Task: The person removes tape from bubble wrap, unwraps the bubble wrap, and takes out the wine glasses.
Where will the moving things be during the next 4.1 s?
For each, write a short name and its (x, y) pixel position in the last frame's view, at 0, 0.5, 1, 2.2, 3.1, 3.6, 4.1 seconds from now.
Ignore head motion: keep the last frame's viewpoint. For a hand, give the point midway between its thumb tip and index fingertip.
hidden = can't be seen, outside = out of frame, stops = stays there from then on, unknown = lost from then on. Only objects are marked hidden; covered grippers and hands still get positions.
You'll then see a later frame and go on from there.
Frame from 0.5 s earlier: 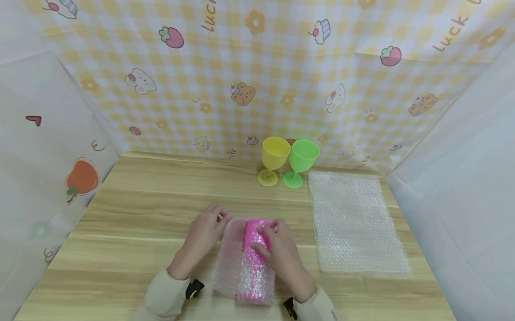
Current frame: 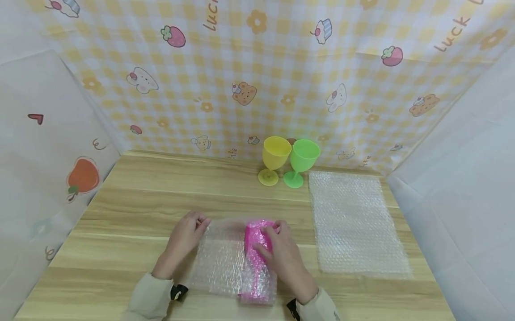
pink plastic wine glass: (257, 257) (260, 258) (254, 256) (228, 256) (242, 256) (254, 258) (254, 258)
clear bubble wrap sheet: (233, 259) (235, 261) (233, 259) (214, 258) (224, 252) (233, 252) (237, 251)
left hand: (203, 225) (192, 234) (192, 228) (213, 231) (223, 209) (223, 225) (220, 253)
right hand: (254, 241) (258, 241) (247, 240) (223, 241) (247, 235) (273, 238) (282, 233)

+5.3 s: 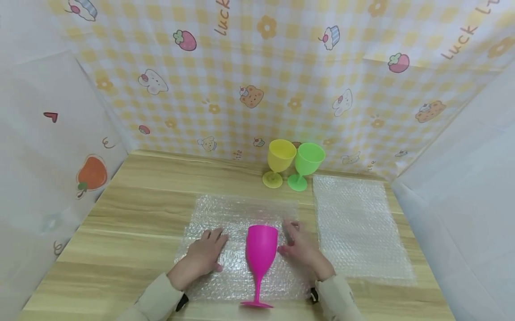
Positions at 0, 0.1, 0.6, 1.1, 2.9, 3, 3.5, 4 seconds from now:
pink plastic wine glass: (260, 260) (260, 260) (260, 260) (260, 260) (238, 170) (241, 169) (247, 167) (251, 160)
left hand: (221, 255) (221, 256) (221, 254) (225, 270) (244, 181) (244, 180) (241, 187) (244, 195)
right hand: (280, 234) (279, 238) (281, 242) (283, 259) (281, 268) stops

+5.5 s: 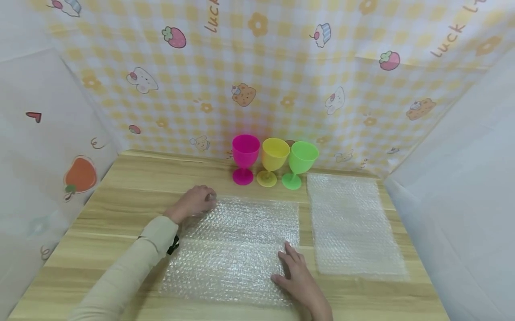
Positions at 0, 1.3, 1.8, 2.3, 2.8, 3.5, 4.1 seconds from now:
clear bubble wrap sheet: (237, 249) (236, 235) (235, 237) (263, 240) (330, 240) (357, 225) hidden
left hand: (212, 202) (174, 216) (178, 229) (206, 257) (268, 258) (316, 243) unknown
right hand: (273, 266) (281, 261) (252, 271) (307, 271) (379, 272) (410, 238) unknown

